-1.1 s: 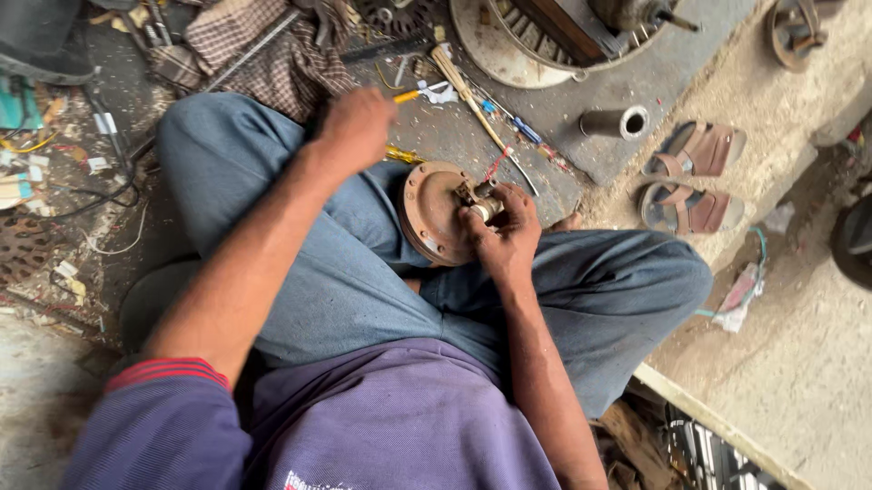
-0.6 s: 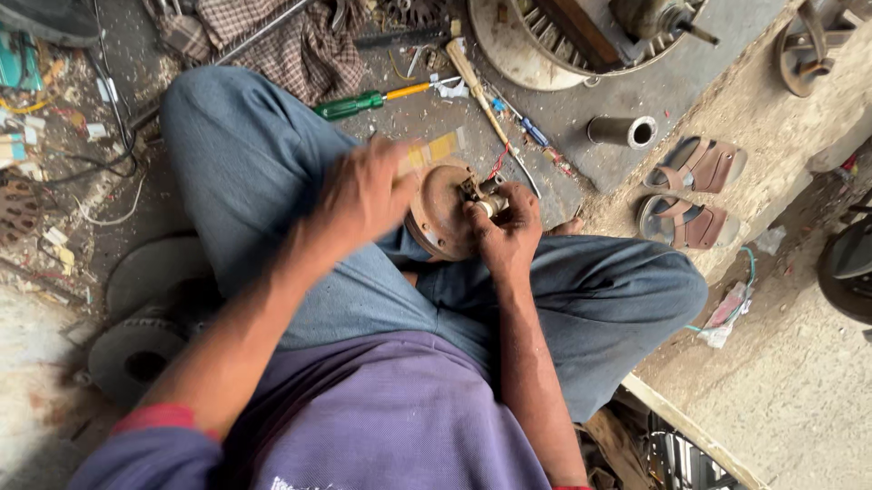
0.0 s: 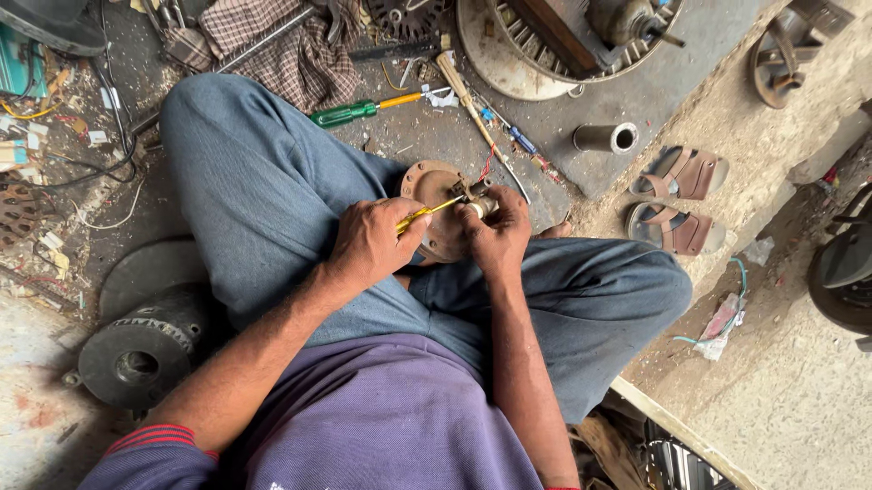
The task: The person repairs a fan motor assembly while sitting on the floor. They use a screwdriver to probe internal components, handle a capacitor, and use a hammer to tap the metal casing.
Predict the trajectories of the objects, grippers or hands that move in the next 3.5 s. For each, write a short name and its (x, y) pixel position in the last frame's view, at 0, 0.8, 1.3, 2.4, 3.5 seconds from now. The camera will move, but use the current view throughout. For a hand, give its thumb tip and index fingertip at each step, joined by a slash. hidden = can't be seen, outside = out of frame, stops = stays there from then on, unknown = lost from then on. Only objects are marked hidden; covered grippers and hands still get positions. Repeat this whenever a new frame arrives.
small yellow screwdriver: (421, 215) (424, 220) (443, 209) (439, 210) (436, 206)
round rusty motor end cover assembly: (443, 208) (441, 212) (446, 213) (441, 213) (445, 230)
left hand: (425, 216)/(419, 213) (428, 223)/(418, 220) (432, 227)/(432, 205) (439, 213)/(441, 184) (436, 209)/(438, 196)

